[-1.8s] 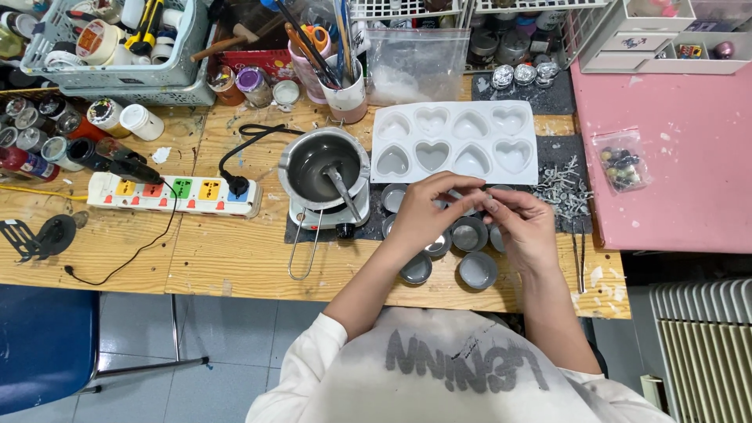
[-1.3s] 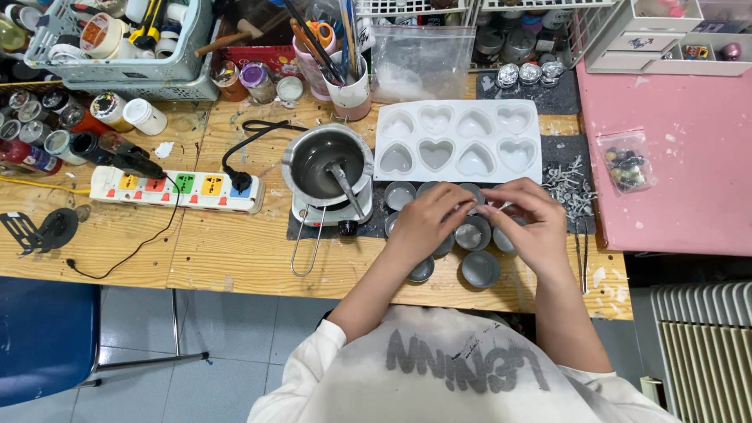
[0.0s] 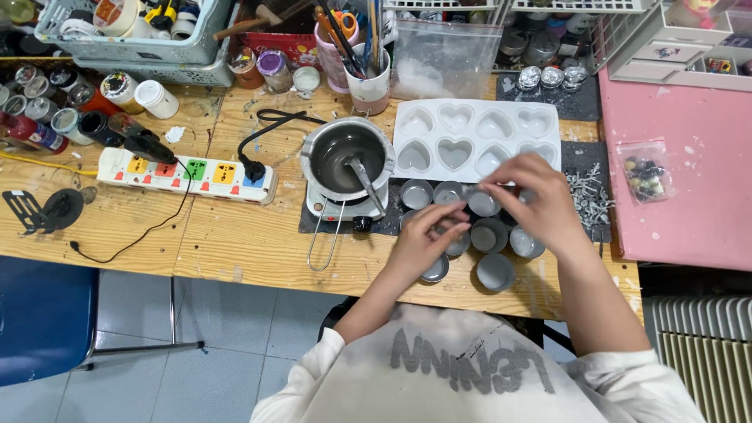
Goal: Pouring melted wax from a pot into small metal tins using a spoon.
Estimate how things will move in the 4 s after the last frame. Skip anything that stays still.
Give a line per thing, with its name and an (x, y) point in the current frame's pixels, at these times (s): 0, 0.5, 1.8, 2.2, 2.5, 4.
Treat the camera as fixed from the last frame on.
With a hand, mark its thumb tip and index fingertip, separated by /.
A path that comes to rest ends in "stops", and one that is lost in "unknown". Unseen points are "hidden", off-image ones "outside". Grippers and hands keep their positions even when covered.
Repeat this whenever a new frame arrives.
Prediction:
small candle wick with metal tab: (472, 189) hidden hidden hidden (413, 156) (413, 156)
left hand: (463, 227)/(465, 204) (416, 237)/(418, 228) (417, 238)/(418, 228) (417, 238)/(419, 228) (416, 237)/(418, 229) (561, 212)/(556, 209)
right hand: (485, 188)/(485, 180) (412, 156)/(415, 151) (410, 156)/(412, 153) (410, 158)/(410, 156) (418, 153)/(420, 147) (576, 219)/(584, 211)

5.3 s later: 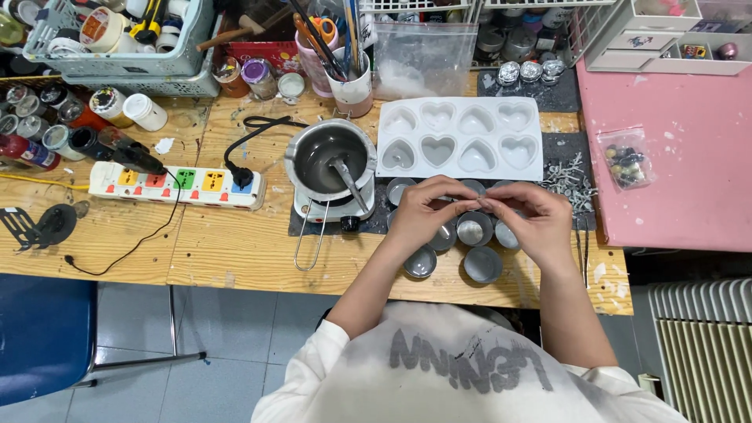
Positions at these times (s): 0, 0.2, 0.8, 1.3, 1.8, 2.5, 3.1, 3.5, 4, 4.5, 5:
metal melting pot with wire handle: (330, 161) (330, 161) (330, 161) (330, 161) (330, 161) (330, 161) (330, 161) (330, 161) (330, 161) (336, 160) (359, 157)
metal spoon: (349, 183) (349, 183) (349, 183) (349, 183) (349, 183) (349, 183) (349, 183) (349, 183) (364, 157) (373, 151) (394, 159)
small candle wick with metal tab: (481, 200) (471, 200) (475, 183) (434, 151) (432, 153) (432, 153) (429, 150) (419, 154) hidden hidden hidden
left hand: (469, 207)/(472, 196) (459, 204)/(462, 194) (444, 213)/(446, 190) (438, 215)/(437, 203) (435, 216)/(437, 206) (436, 217)/(437, 206) (430, 225)/(433, 215) (384, 274)/(389, 258) (313, 237)/(338, 222) (333, 237)/(344, 225) (357, 240)/(368, 229)
right hand: (493, 201)/(495, 193) (483, 202)/(480, 194) (482, 188)/(477, 179) (439, 150)/(441, 147) (438, 152)/(440, 147) (441, 152)/(440, 147) (441, 149)/(447, 141) (376, 226)/(358, 189) (378, 164)/(372, 159) (398, 141)/(389, 140) (419, 141)/(411, 142)

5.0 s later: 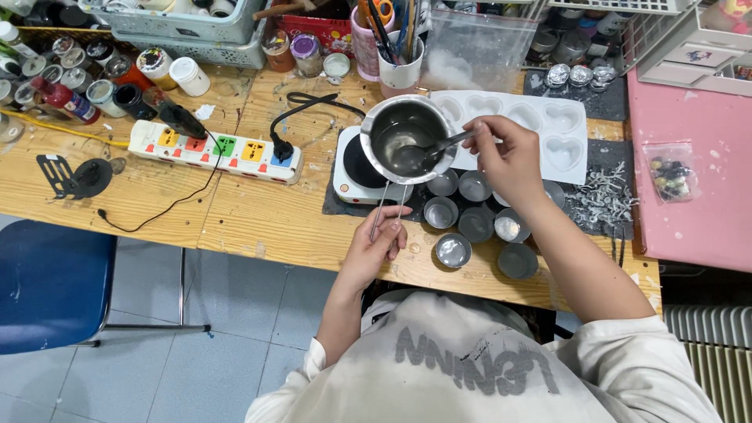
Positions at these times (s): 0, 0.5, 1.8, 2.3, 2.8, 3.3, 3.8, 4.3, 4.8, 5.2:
metal melting pot with wire handle: (407, 140) (484, 131) (480, 116) (490, 120) (504, 123) (502, 124) (485, 119) (486, 120) (502, 119) (543, 122)
metal spoon: (439, 146) (518, 141) (581, 139) (599, 116) (539, 138) (549, 131) (582, 134) (586, 135) (611, 118) (580, 134)
left hand: (397, 222)/(408, 212) (459, 215)/(470, 206) (464, 195)/(472, 185) (472, 198)/(479, 190) (484, 202)/(491, 196) (482, 201)/(489, 194) (470, 196)/(476, 188) (471, 196)/(476, 188) (479, 197)/(486, 190) (509, 200)/(517, 195)
right hand: (474, 128)/(465, 128) (582, 115)/(566, 121) (630, 126)/(617, 128) (677, 113)/(658, 115) (591, 116)/(578, 120) (620, 103)/(602, 109) (656, 111)/(637, 117) (634, 125)/(624, 126) (689, 115)/(672, 117) (638, 120)/(625, 121)

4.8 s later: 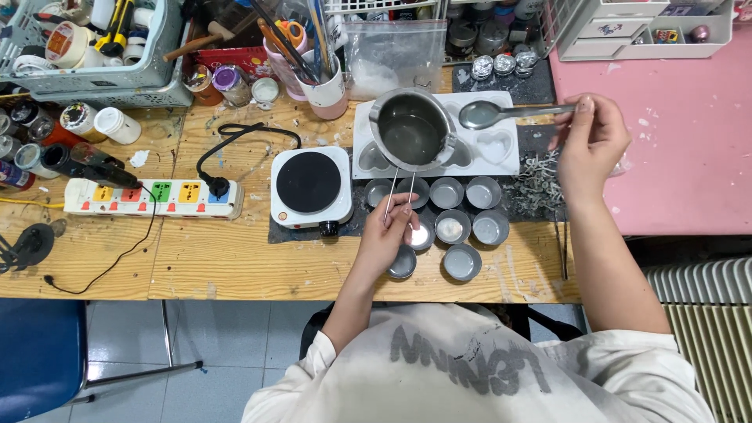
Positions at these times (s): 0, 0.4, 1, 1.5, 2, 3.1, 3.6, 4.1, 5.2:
metal melting pot with wire handle: (412, 129) (451, 127) (465, 125) (447, 123) (439, 121) (459, 124) (443, 126) (436, 125) (444, 109)
metal spoon: (516, 112) (489, 132) (509, 133) (547, 125) (542, 125) (501, 133) (542, 126) (543, 125) (483, 116)
left hand: (408, 208)/(416, 198) (436, 206)/(444, 199) (448, 205)/(456, 198) (437, 199)/(444, 192) (431, 197)/(437, 189) (445, 203)/(451, 197) (434, 202)/(441, 195) (428, 199)/(435, 193) (433, 186)/(440, 181)
right hand: (582, 101)/(569, 104) (536, 113)/(527, 115) (572, 103)/(558, 109) (617, 97)/(600, 105) (589, 112)/(579, 115) (562, 102)/(547, 109) (607, 101)/(591, 108) (593, 110)/(581, 115) (538, 83)/(524, 91)

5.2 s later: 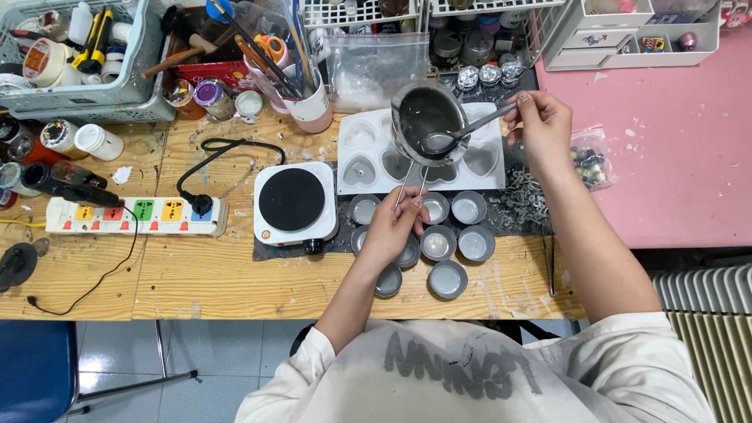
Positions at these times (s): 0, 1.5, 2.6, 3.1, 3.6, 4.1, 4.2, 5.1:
metal melting pot with wire handle: (429, 122) (423, 121) (404, 120) (396, 121) (401, 125) (396, 125) (393, 127) (385, 129)
metal spoon: (469, 128) (462, 121) (520, 104) (515, 92) (439, 125) (441, 122) (450, 116) (473, 105)
left hand: (419, 200)/(426, 194) (417, 199)/(423, 192) (401, 196)/(406, 188) (396, 197)/(402, 189) (401, 201)/(406, 194) (397, 202)/(401, 194) (395, 202)/(399, 194) (390, 202)/(395, 194)
right hand: (523, 94)/(509, 103) (510, 100)/(502, 102) (572, 81)/(558, 88) (558, 80)/(551, 85) (474, 100)/(468, 104) (490, 88)/(478, 97) (499, 82)/(486, 91) (507, 92)/(502, 94)

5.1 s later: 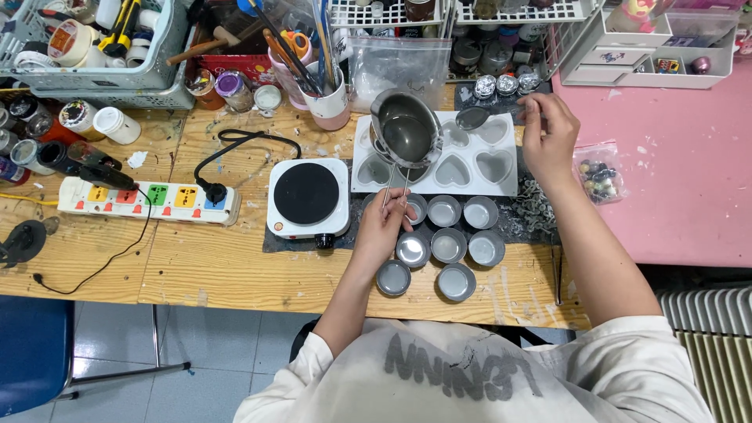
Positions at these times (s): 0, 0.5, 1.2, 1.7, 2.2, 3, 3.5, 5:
metal melting pot with wire handle: (405, 128) (414, 127) (405, 131) (392, 129) (387, 132) (368, 133) (362, 131) (373, 129)
metal spoon: (495, 110) (452, 124) (468, 122) (493, 117) (467, 107) (411, 132) (446, 107) (413, 132)
left hand: (405, 200)/(410, 194) (410, 202)/(414, 196) (406, 203)/(411, 197) (396, 202)/(400, 195) (392, 207)/(396, 200) (378, 211)/(382, 203) (373, 209)/(376, 201) (382, 206)/(385, 198)
right hand: (530, 100)/(524, 102) (491, 105)/(485, 109) (520, 92)/(507, 99) (541, 94)/(530, 100) (523, 92)/(515, 93) (455, 97)/(445, 107) (494, 76)/(483, 84) (453, 99)/(443, 108)

